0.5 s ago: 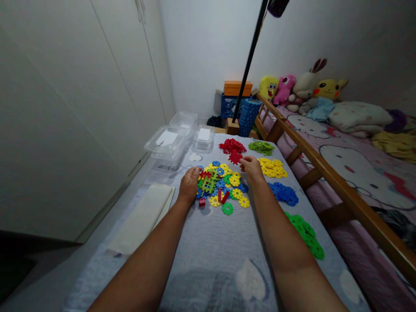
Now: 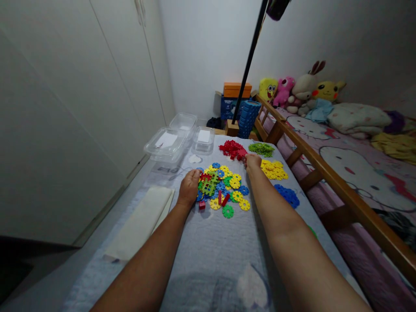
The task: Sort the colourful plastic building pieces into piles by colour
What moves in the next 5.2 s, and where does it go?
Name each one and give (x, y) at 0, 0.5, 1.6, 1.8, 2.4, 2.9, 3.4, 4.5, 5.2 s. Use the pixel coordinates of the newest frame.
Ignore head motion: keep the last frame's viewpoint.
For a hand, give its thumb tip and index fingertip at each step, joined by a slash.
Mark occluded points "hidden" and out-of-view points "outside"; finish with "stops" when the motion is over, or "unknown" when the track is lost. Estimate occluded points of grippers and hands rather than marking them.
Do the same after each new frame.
red stick piece: (220, 198) (220, 198) (220, 191) (220, 189) (241, 149) (241, 147) hidden hidden hidden
red stick piece: (226, 200) (226, 200) (226, 200) (226, 200) (226, 200) (226, 200) (226, 200) (230, 176) (237, 149)
right hand: (244, 157)/(246, 156) (243, 158)/(242, 156) (218, 193)/(221, 190) (221, 187)/(223, 188) (243, 148)/(243, 151) (240, 148)/(240, 147) (239, 157)/(237, 157) (233, 172)/(231, 170) (238, 150)/(238, 147)

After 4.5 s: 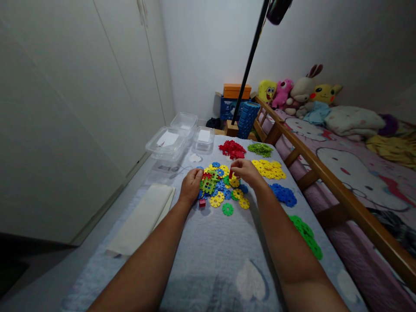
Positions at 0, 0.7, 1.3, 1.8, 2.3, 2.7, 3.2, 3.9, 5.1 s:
red stick piece: (231, 173) (237, 149) hidden hidden hidden hidden hidden hidden hidden
yellow snowflake disc: hidden (236, 177) (236, 177) (236, 177) (239, 179) (249, 171) (273, 167) hidden hidden
blue snowflake disc: (243, 188) (243, 188) (243, 188) (243, 188) (243, 188) (243, 188) (243, 188) (243, 188) (284, 191)
right hand: (232, 171)/(231, 169) (238, 150)/(238, 147) (242, 160)/(241, 158) (239, 178)/(236, 172) (237, 180)/(237, 174) (250, 169)/(251, 169) (270, 168)/(272, 168) (245, 184)/(243, 181) (286, 188)/(287, 187)

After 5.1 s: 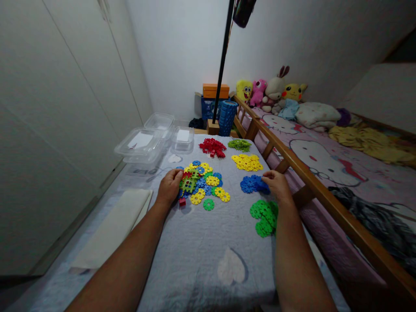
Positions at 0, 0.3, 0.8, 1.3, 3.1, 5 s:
yellow snowflake disc: (219, 192) (219, 192) (219, 192) (219, 192) (249, 157) hidden
right hand: (262, 177)/(262, 177) (260, 177)/(260, 177) (262, 175)/(261, 175) (225, 199)/(225, 192) (245, 157)/(244, 156) unknown

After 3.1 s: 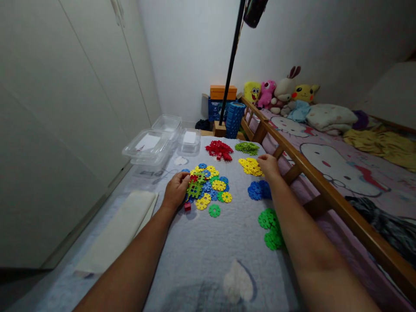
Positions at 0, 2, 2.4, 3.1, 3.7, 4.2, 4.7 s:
yellow snowflake disc: (216, 185) (216, 185) (216, 185) (222, 182) (264, 166) (262, 165) hidden

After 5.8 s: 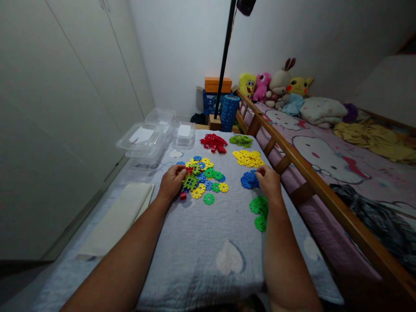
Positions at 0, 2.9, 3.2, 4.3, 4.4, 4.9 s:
yellow snowflake disc: (224, 187) (245, 155) hidden hidden hidden hidden
green snowflake disc: (217, 176) (217, 176) (217, 176) (250, 187) (263, 194) (285, 212)
right hand: (256, 172)/(255, 172) (246, 155)/(246, 153) (226, 176)/(222, 173) (251, 180)/(251, 177) (261, 185)/(261, 183) (279, 203)/(277, 203)

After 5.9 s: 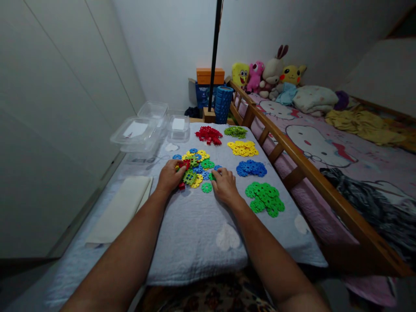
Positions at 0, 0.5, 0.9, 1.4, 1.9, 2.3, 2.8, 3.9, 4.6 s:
green snowflake disc: (213, 177) (223, 178) (268, 186) (270, 191) hidden hidden hidden hidden hidden
green snowflake disc: (207, 187) (207, 187) (207, 187) (207, 187) (207, 187) (207, 187) (246, 182) hidden hidden
blue snowflake disc: (218, 168) (218, 168) (218, 168) (218, 168) (218, 168) (218, 168) (218, 168) (218, 168) (227, 170)
right hand: (212, 181)/(210, 173) (223, 179)/(220, 175) (269, 185)/(266, 182) (272, 191)/(272, 189) (226, 188)/(224, 185) (206, 190)/(207, 184) (249, 182)/(248, 180) (223, 173)/(221, 170) (229, 170)/(227, 168)

